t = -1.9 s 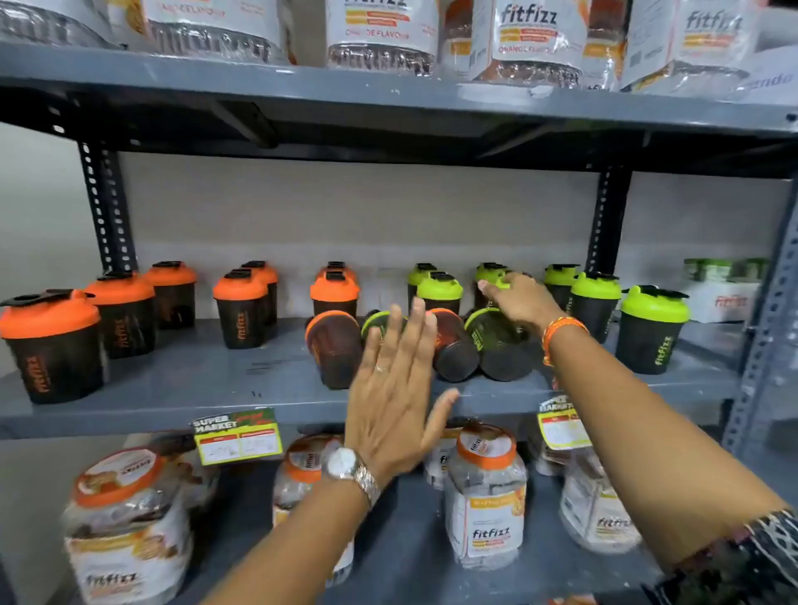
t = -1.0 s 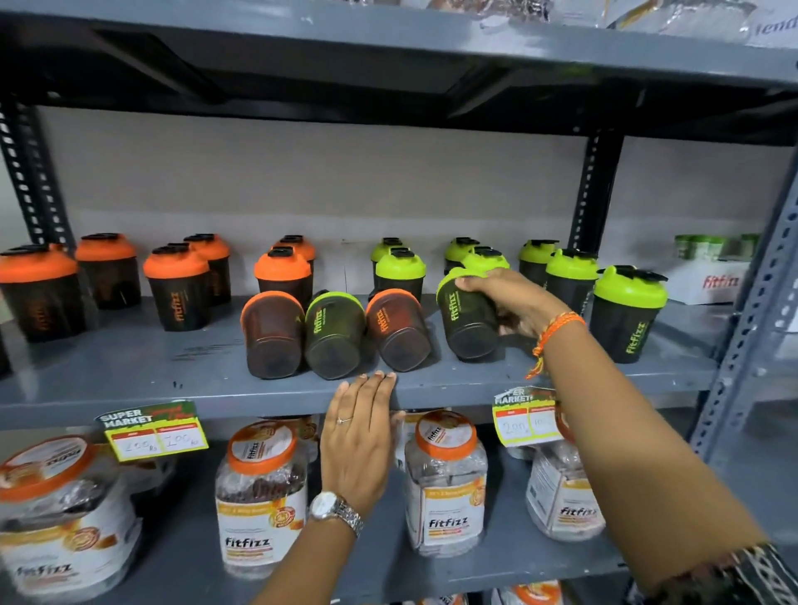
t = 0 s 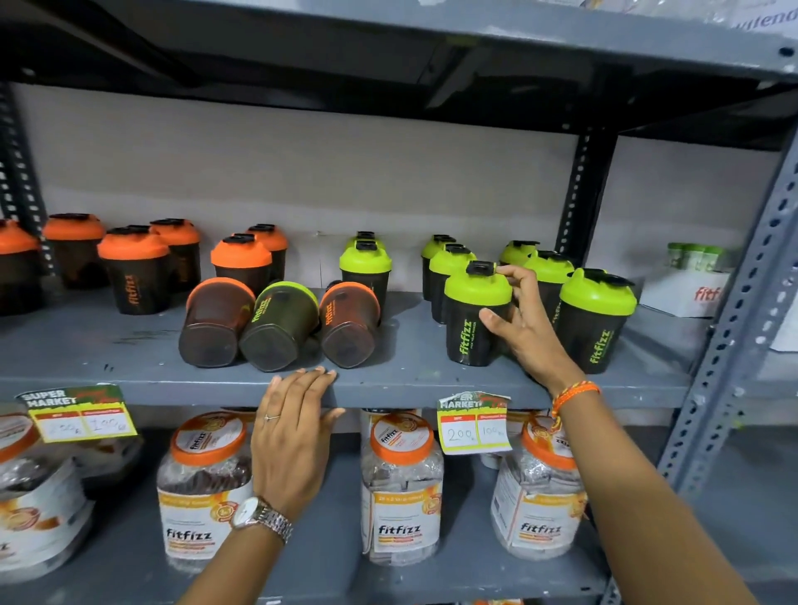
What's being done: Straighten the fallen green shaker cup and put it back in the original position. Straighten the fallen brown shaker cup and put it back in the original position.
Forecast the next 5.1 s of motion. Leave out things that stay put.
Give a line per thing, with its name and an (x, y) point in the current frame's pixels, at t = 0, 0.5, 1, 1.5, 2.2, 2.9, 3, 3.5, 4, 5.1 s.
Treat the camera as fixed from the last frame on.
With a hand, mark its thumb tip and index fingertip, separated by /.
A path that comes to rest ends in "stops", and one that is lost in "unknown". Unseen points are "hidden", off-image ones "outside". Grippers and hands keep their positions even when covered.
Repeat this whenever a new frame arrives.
orange-lidded brown shaker cup: (349, 323) (349, 323) (346, 324) (352, 320) (180, 226) (33, 300) stops
green-lidded shaker cup: (279, 326) (279, 326) (279, 326) (279, 326) (279, 326) (279, 326) (279, 326) (279, 326) (279, 326) (307, 307)
left hand: (333, 397)/(319, 372) (334, 399)/(321, 371) (329, 407)/(324, 373) (323, 417)/(322, 375) outside/(3, 364) (2, 409)/(7, 367) (1, 409)/(7, 368) (8, 404)/(8, 368) (75, 396)/(80, 357) (164, 393)/(158, 367)
right hand: (481, 314)/(495, 276) (476, 292)/(522, 229) (336, 280)/(366, 285) (338, 282)/(355, 291) (180, 199)/(207, 180) (6, 294)/(38, 241) (6, 299)/(39, 247) (20, 290)/(57, 201) (254, 245)/(281, 250) (305, 278)/(315, 289)

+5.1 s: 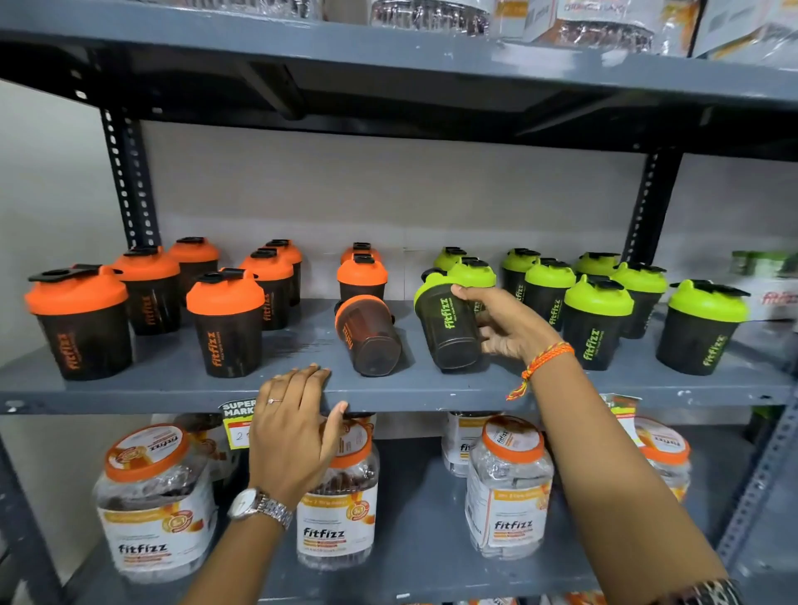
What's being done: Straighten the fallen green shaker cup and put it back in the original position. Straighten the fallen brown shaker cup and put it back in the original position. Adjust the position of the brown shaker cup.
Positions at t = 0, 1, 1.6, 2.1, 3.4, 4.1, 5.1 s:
green-lidded shaker cup: (446, 321) (493, 322) stops
orange-lidded brown shaker cup: (368, 334) (368, 334) (368, 334) (367, 337) (351, 325) stops
left hand: (337, 401)/(320, 378) (337, 400)/(320, 379) (330, 401)/(319, 379) (298, 415)/(291, 382) (298, 420)/(292, 381) (215, 382)/(197, 318) (236, 375)/(236, 345)
right hand: (448, 294)/(451, 304) (499, 327)/(508, 282) (436, 279)/(455, 236) (335, 316)/(356, 306) (346, 329)/(370, 285) (345, 379)/(369, 315) (356, 375)/(363, 333)

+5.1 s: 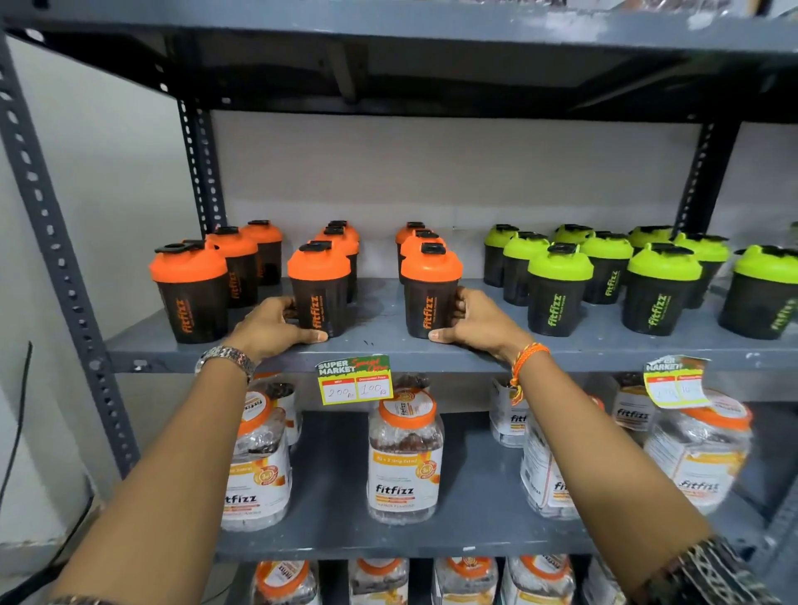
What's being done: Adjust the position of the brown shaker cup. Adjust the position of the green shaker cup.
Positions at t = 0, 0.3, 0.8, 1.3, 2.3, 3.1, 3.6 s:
left hand: (329, 338)/(317, 315) (326, 340)/(313, 313) (323, 341)/(305, 308) (344, 327)/(329, 295) (549, 334)/(526, 286) (558, 335)/(532, 293) (582, 327)/(516, 280)
right hand: (432, 340)/(434, 302) (432, 341)/(438, 302) (433, 342)/(436, 303) (496, 341)/(512, 279) (663, 335)/(655, 293) (664, 334)/(658, 298) (669, 341)/(659, 299)

